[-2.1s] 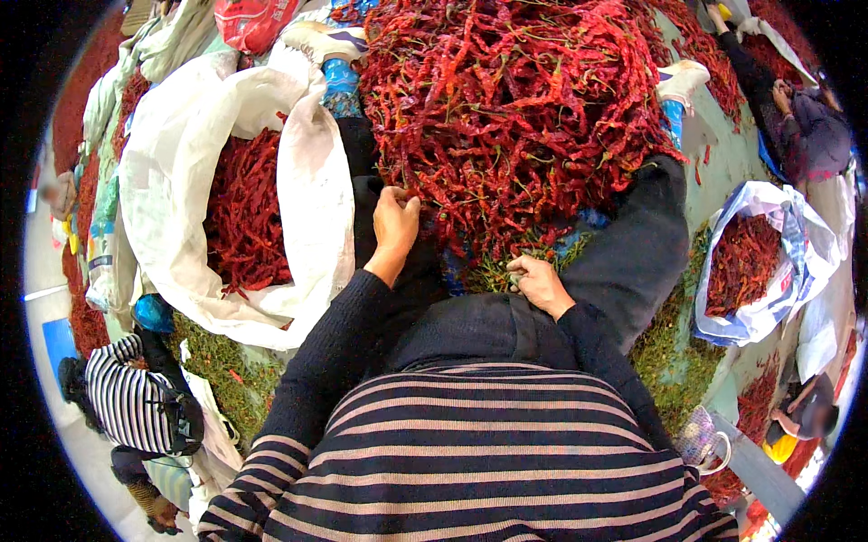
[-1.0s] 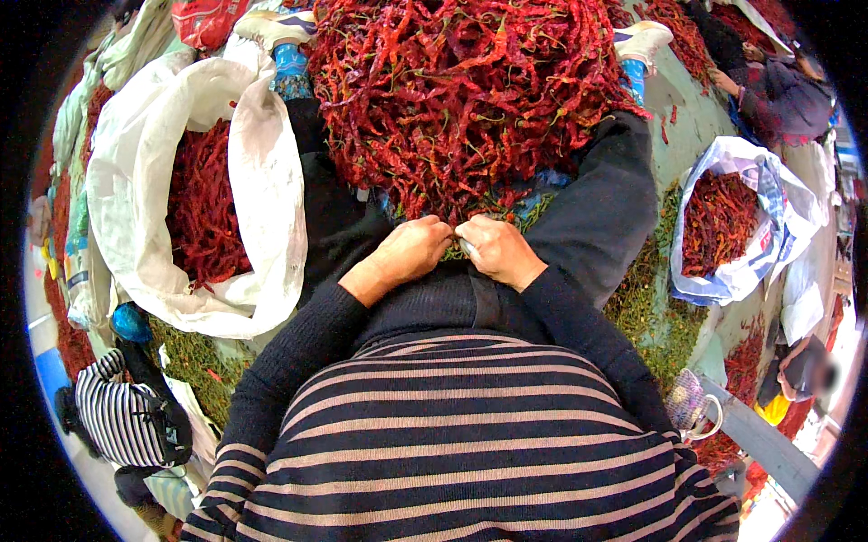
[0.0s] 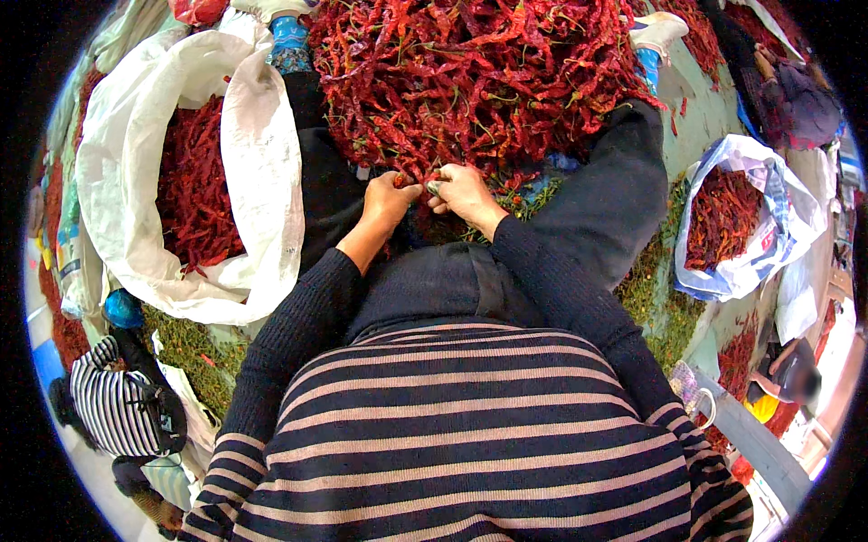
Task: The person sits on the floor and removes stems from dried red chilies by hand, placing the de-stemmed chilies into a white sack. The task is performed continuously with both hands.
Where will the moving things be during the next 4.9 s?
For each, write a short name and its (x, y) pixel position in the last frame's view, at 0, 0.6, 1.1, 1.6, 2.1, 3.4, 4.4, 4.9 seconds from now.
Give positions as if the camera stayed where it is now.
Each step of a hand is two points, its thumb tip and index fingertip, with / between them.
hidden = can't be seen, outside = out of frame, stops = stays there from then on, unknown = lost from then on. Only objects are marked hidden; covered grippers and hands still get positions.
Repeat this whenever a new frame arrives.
bunch of dried red chilies: (404, 186) (429, 194) (440, 203) (435, 204) (399, 189) (381, 185) (499, 206) (394, 162)
left hand: (418, 187)/(409, 182) (444, 207)/(439, 196) (446, 216)/(439, 205) (452, 192)/(451, 197) (387, 163)/(402, 157) (394, 173)/(390, 167) (508, 215)/(505, 202) (418, 164)/(412, 152)
right hand: (431, 184)/(430, 183) (455, 185)/(444, 180) (459, 191)/(453, 192) (496, 188)/(495, 184) (455, 183)/(445, 175) (479, 125)/(480, 124) (495, 199)/(494, 195) (466, 129)/(486, 120)

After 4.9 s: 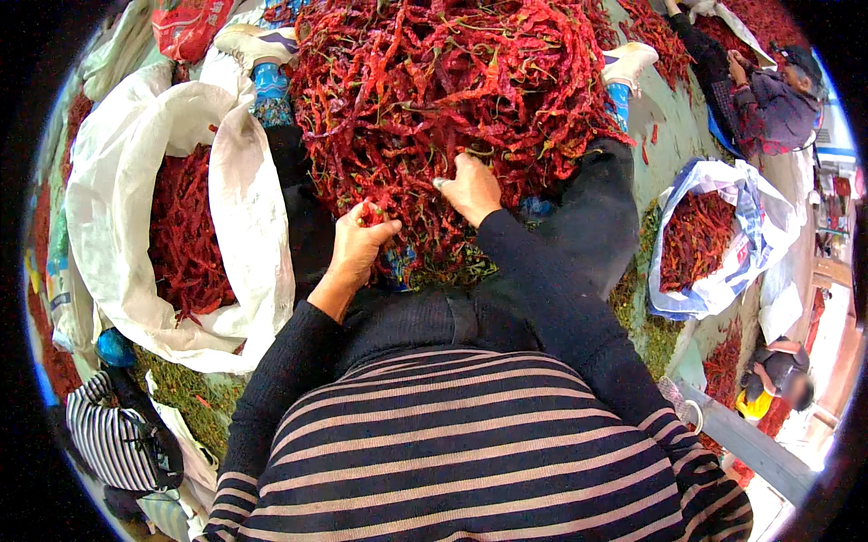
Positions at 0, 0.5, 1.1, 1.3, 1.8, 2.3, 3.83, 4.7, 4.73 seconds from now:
bunch of dried red chilies: (376, 220) (418, 194) (371, 191) (366, 189) (406, 229) (437, 223) (405, 230) (365, 220) (365, 220)
left hand: (398, 221)/(392, 209) (438, 200)/(435, 190) (392, 188)/(390, 185) (387, 185)/(386, 183) (422, 214)/(420, 206) (449, 237)/(449, 230) (426, 248)/(424, 247) (378, 210)/(375, 202) (379, 211)/(376, 203)
right hand: (442, 180)/(460, 169) (449, 200)/(458, 199) (462, 211)/(456, 210) (448, 219)/(440, 217) (441, 240)/(438, 240) (459, 251)/(456, 260) (474, 244)/(471, 245) (398, 214)/(398, 204) (399, 216)/(399, 206)

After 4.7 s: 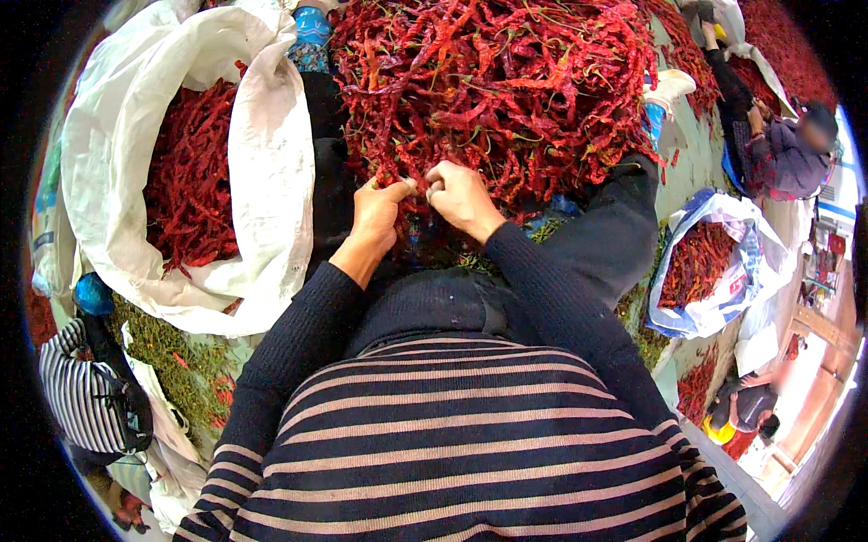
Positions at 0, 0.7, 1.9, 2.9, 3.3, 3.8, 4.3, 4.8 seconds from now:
bunch of dried red chilies: (396, 187) (449, 197) (390, 229) (367, 225) (364, 226) (352, 233) (350, 224) (355, 204)
left hand: (413, 181)/(411, 171) (467, 194)/(465, 182) (402, 236)/(420, 224) (382, 223)/(391, 210) (381, 233)/(382, 209) (370, 240)/(370, 223) (369, 228)/(366, 215) (373, 201)/(366, 191)
right hand: (432, 189)/(432, 180) (480, 226)/(484, 208) (435, 181)/(425, 170) (463, 177)/(455, 162) (419, 178)/(414, 174) (435, 149)/(426, 140) (410, 163)/(407, 143) (396, 170)/(389, 152)

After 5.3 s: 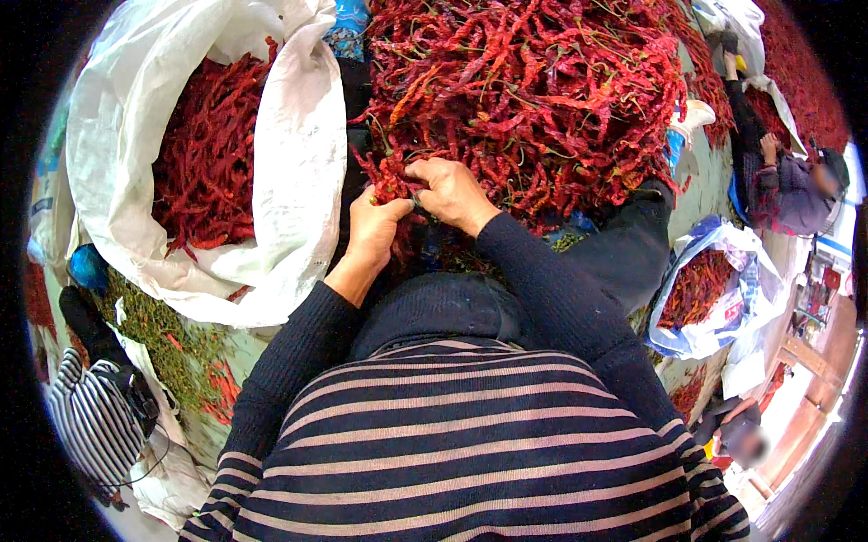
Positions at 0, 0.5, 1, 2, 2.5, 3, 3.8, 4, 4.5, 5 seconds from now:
bunch of dried red chilies: (391, 187) (436, 193) (465, 183) (493, 238) (497, 248) (496, 253) (476, 258) (479, 258) (467, 275) hidden
left hand: (409, 199)/(405, 186) (450, 214)/(449, 195) (472, 208)/(475, 189) (485, 256)/(496, 240) (487, 265)/(497, 255) (477, 273)/(488, 261) (466, 280)/(474, 262) (468, 280)/(474, 263) (449, 284)/(465, 271) (208, 190)/(185, 162)
right hand: (421, 190)/(411, 170) (463, 224)/(461, 192) (490, 233)/(491, 208) (542, 239)/(538, 230) (535, 236)/(532, 237) (531, 244)/(523, 234) (493, 263)/(493, 253) (491, 265)/(490, 255) (518, 220)/(520, 218) (431, 178)/(442, 158)

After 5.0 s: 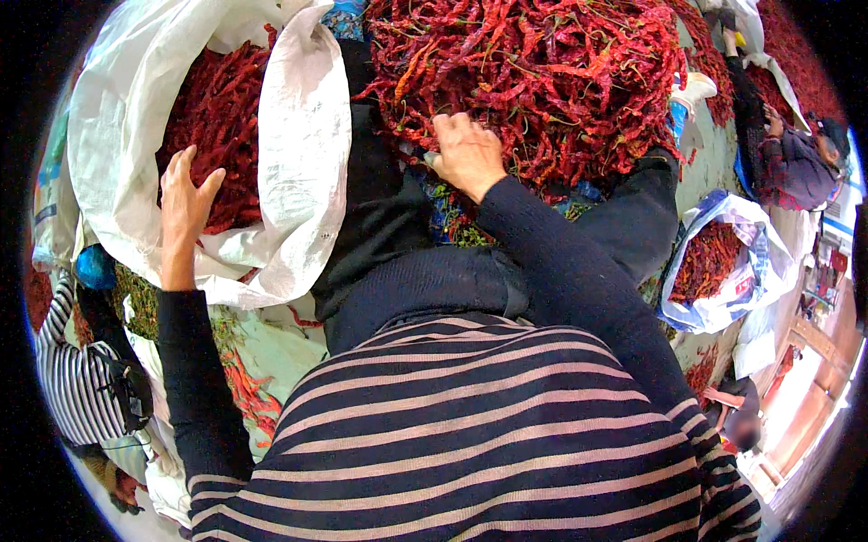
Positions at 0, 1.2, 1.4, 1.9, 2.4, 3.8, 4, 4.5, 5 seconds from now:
bunch of dried red chilies: hidden (490, 168) (489, 173) (479, 158) (481, 155) (491, 165) (494, 167) (485, 157) (474, 152)
left hand: (216, 169)/(192, 143) (486, 167)/(493, 162) (485, 160)/(493, 159) (495, 170)/(501, 169) (505, 179)/(505, 178) (499, 189)/(507, 184) (500, 195)/(506, 192) (499, 187)/(504, 184) (488, 163)/(489, 155)
right hand: (439, 150)/(449, 130) (517, 185)/(522, 174) (516, 195)/(520, 185) (506, 202)/(506, 193) (514, 201)/(513, 199) (533, 185)/(537, 181) (533, 182)/(540, 179) (545, 171)/(549, 165) (493, 209)/(486, 202)

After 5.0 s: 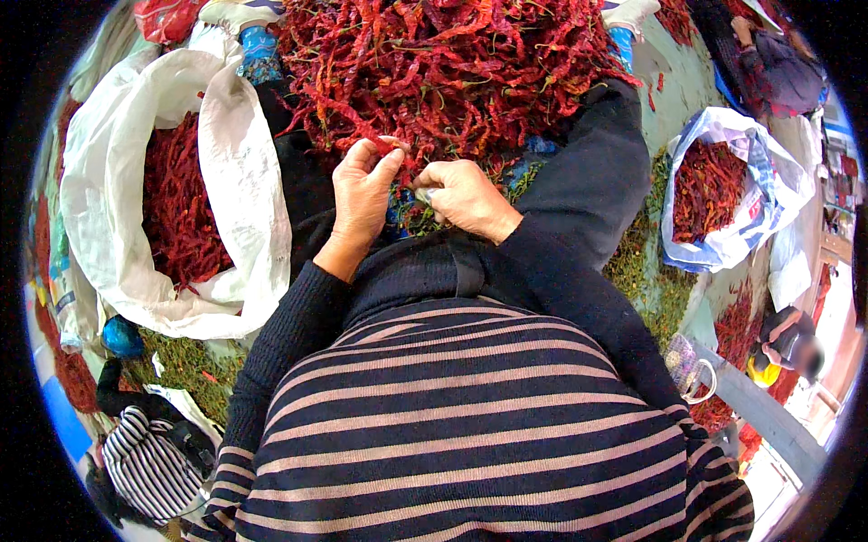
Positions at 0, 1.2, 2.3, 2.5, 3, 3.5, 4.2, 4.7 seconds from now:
bunch of dried red chilies: (380, 146) (352, 144) (390, 131) (391, 116) (393, 108) (386, 114) (395, 115) (383, 131)
left hand: (397, 151)/(397, 144) (371, 168)/(374, 154) (412, 146)/(413, 139) (419, 132)/(419, 122) (416, 134)/(421, 125) (411, 138)/(414, 122) (423, 143)/(424, 128) (399, 141)/(407, 139)
right hand: (418, 194)/(413, 190) (442, 135)/(446, 128) (418, 163)/(418, 145) (416, 161)/(417, 137) (441, 133)/(438, 122) (432, 134)/(432, 133) (436, 138)/(429, 131) (437, 134)/(437, 123)

